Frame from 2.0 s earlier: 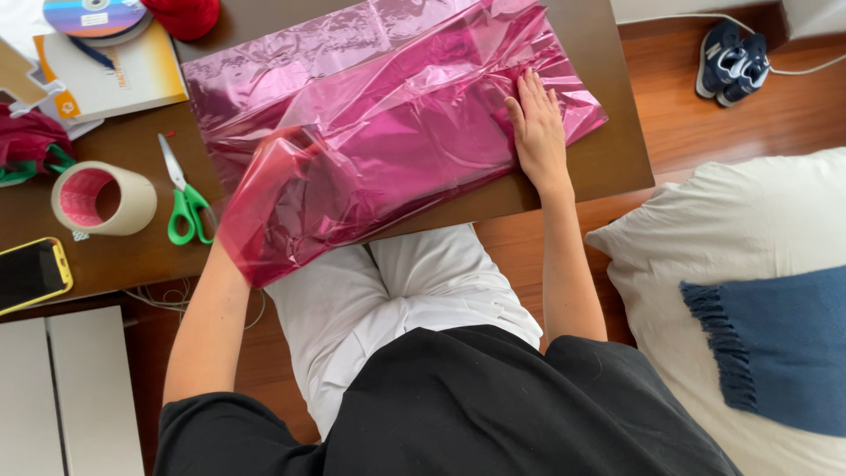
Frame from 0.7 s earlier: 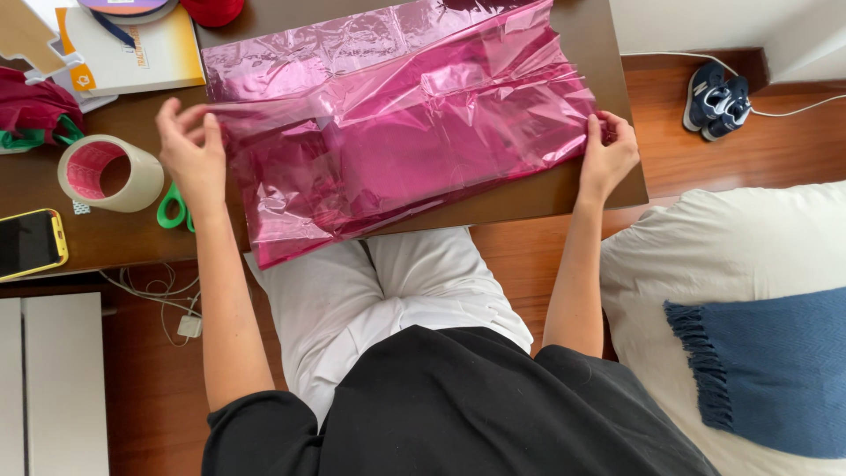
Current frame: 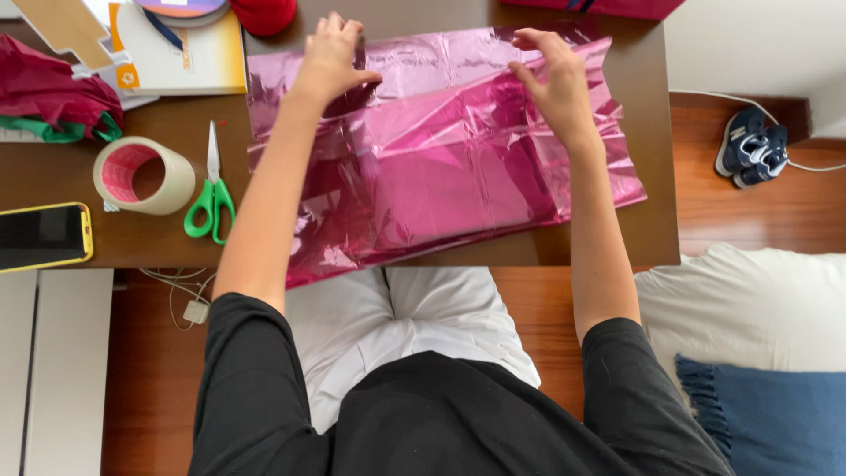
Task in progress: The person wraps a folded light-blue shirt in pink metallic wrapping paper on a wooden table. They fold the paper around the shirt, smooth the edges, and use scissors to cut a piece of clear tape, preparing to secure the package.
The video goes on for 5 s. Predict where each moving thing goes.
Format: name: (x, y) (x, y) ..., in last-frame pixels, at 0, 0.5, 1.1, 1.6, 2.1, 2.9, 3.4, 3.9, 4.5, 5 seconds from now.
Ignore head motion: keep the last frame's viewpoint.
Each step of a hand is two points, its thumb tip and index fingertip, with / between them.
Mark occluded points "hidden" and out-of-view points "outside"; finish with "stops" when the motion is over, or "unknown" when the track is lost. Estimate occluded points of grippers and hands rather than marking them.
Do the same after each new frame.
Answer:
pink translucent wrapping paper: (436, 148) (419, 107) (427, 109) (443, 126) (443, 234) (441, 253) (446, 250) (451, 252) (447, 266) (449, 246)
left hand: (376, 79)/(359, 32) outside outside (421, 215)/(434, 215) (449, 450)/(480, 452) (403, 233)/(422, 205) (409, 231)/(431, 199) (365, 236)/(360, 177) (332, 144)/(330, 111) (406, 240)/(416, 228)
right hand: (511, 65)/(521, 31) (486, 6)/outside (480, 25)/outside (528, 110)/(519, 54) (515, 245)/(496, 207) (499, 216)/(490, 200) (492, 208)/(480, 185) (506, 231)/(480, 200) (583, 331)/(549, 314) (504, 273)/(493, 258)

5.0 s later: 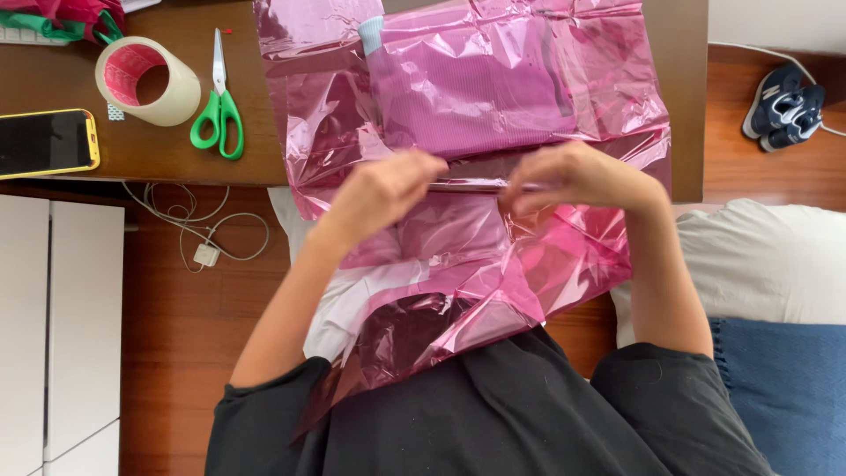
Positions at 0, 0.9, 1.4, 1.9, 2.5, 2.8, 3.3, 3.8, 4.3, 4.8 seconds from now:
pink translucent wrapping paper: (465, 178) (464, 176) (465, 175) (463, 171) (470, 171) (467, 171) (469, 170) (468, 170) (473, 164) (474, 162)
left hand: (421, 173)/(431, 158) (385, 186)/(360, 158) (356, 192)/(351, 185) (455, 196)/(442, 158) (448, 179)/(434, 163) (421, 176)/(403, 175) (402, 160)/(384, 164) (390, 169)/(370, 165) (324, 16)/outside (357, 12)/(349, 2)
right hand: (522, 208)/(512, 193) (507, 132)/(475, 93) (497, 129)/(467, 87) (490, 127)/(471, 87) (504, 147)/(486, 112) (504, 127)/(484, 84) (500, 130)/(469, 87) (529, 155)/(474, 100) (457, 161)/(444, 99) (456, 160)/(443, 97)

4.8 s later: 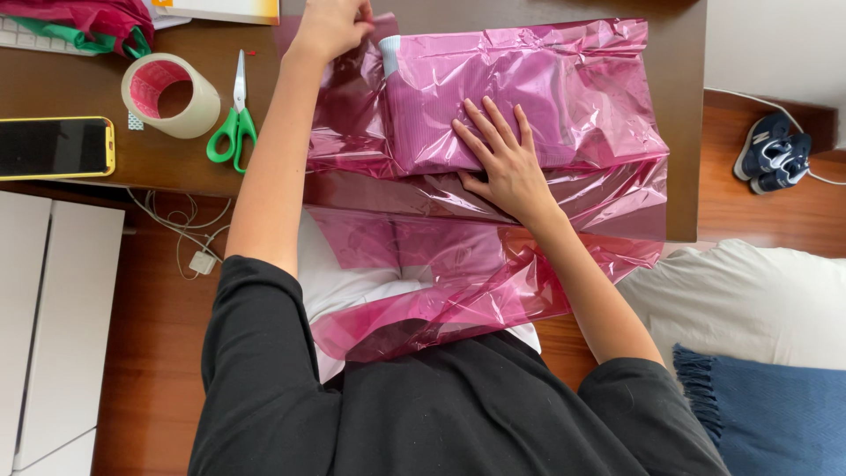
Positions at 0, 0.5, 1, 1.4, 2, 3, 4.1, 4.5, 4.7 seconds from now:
pink translucent wrapping paper: (478, 182) (479, 181) (473, 187) (476, 188) (485, 200) (514, 144) (491, 28) (464, 39) (467, 46)
left hand: (372, 30)/(364, 20) (387, 28)/(370, 1) (434, 167)/(471, 124) (428, 168)/(478, 133) (421, 393)/(461, 352) (402, 45)/(403, 38) unknown
right hand: (462, 181)/(453, 120) (460, 181)/(455, 120) (525, 145)/(503, 108) (564, 153)/(539, 111) (630, 301)/(574, 252) (778, 144)/(797, 124) (486, 22)/outside (457, 57)/(454, 20) (469, 64)/(462, 24)

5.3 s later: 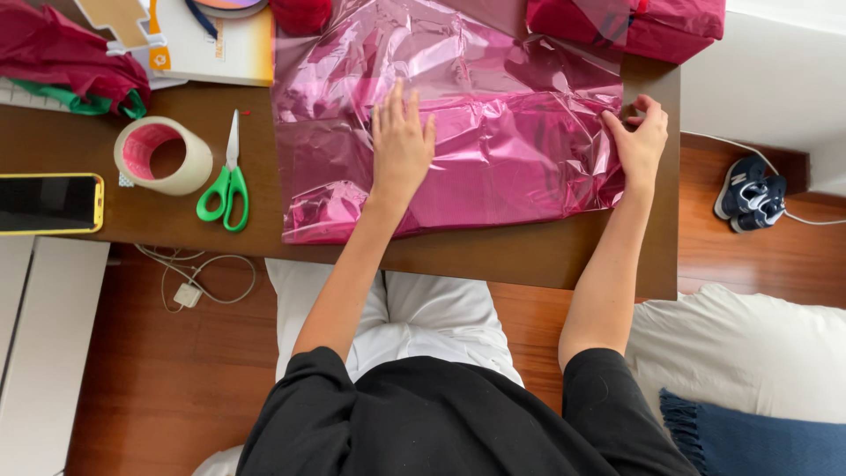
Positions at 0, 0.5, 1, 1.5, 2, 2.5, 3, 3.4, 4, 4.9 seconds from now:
pink translucent wrapping paper: (449, 126) (441, 113) (447, 122) (428, 129) (442, 129) (446, 131) (451, 127) (448, 132) (450, 129) (434, 69)
folded light-blue shirt: (469, 165) (469, 165) (469, 165) (469, 165) (449, 157) (454, 160) (460, 160) (466, 162) (462, 155) (455, 80)
left hand: (434, 116)/(412, 86) (377, 108)/(349, 82) (350, 101)/(350, 91) (352, 104)/(353, 95) (345, 101)/(344, 92) (390, 103)/(376, 70) (453, 146)/(436, 89) (449, 155)/(443, 96) (449, 146)/(444, 90) (441, 57)/(454, 17)
right hand: (607, 113)/(641, 94) (618, 82)/(632, 74) (627, 81)/(633, 73) (556, 88)/(559, 72) (468, 123)/(468, 90) (480, 114)/(475, 93) (483, 115)/(484, 83) (496, 245)/(492, 227) (491, 178)/(505, 167) (604, 131)/(596, 108)

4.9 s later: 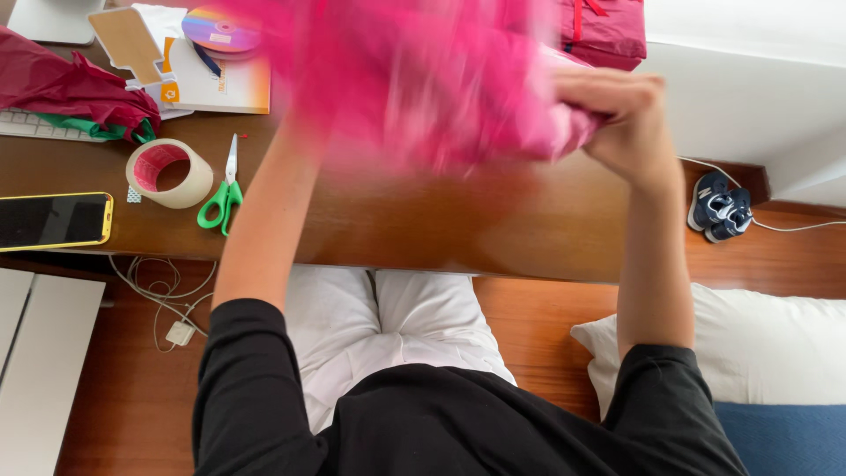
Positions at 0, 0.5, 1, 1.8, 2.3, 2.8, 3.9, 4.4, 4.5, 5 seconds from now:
pink translucent wrapping paper: (410, 79) (400, 181) (388, 184) (386, 185) (383, 186) (384, 188) (386, 184) (377, 186) (378, 188) (380, 194)
folded light-blue shirt: (430, 93) (413, 185) stops
left hand: (416, 73)/(425, 40) (340, 151)/(363, 141) (389, 153)/(395, 141) (433, 147)/(417, 95) (475, 185)/(451, 130) (478, 204)/(437, 152) (476, 196)/(470, 147) stops
right hand: (556, 118)/(547, 98) (414, 234)/(387, 212) (418, 244)/(397, 212) (439, 127)/(440, 113) (450, 105)/(450, 96) (439, 204)/(402, 153) (558, 67)/(538, 57) (504, 54)/(504, 42) (454, 81)/(450, 71) (458, 83)/(458, 82)

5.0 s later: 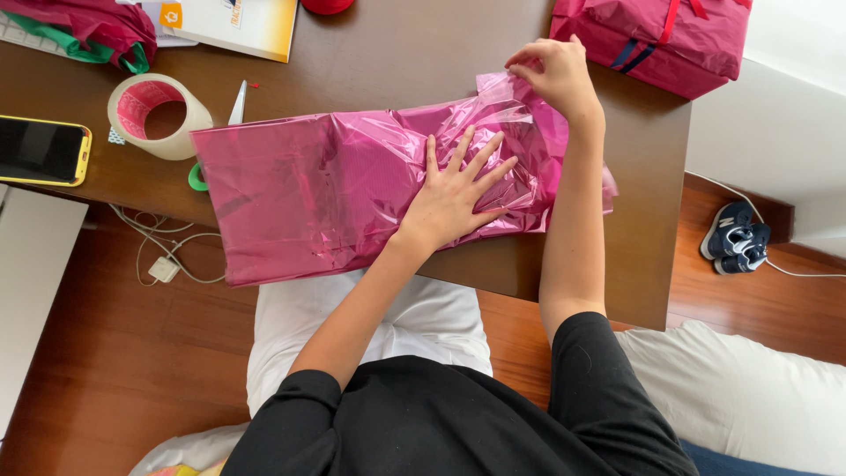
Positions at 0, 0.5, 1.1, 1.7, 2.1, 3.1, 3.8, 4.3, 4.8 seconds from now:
pink translucent wrapping paper: (397, 182) (398, 179) (401, 181) (409, 182) (401, 181) (408, 191) (406, 194) (420, 166) (423, 160)
folded light-blue shirt: (430, 178) (426, 176) (432, 176) (431, 182) (421, 181) (424, 191) (422, 194) (438, 170) (443, 165)
left hand: (508, 213)/(515, 156) (509, 212)/(518, 156) (511, 212)/(519, 157) (484, 221)/(501, 188) (359, 250)/(365, 230) (365, 265)/(373, 247) (381, 277)/(390, 240) (362, 215)/(383, 197) (378, 218)/(377, 183)
right hand: (510, 72)/(511, 70) (512, 73)/(507, 64) (470, 99)/(478, 100) (425, 157)/(410, 137) (412, 181)/(396, 135) (381, 211)/(365, 155) (393, 240)/(377, 178) (448, 226)/(453, 185) (480, 234)/(490, 213)

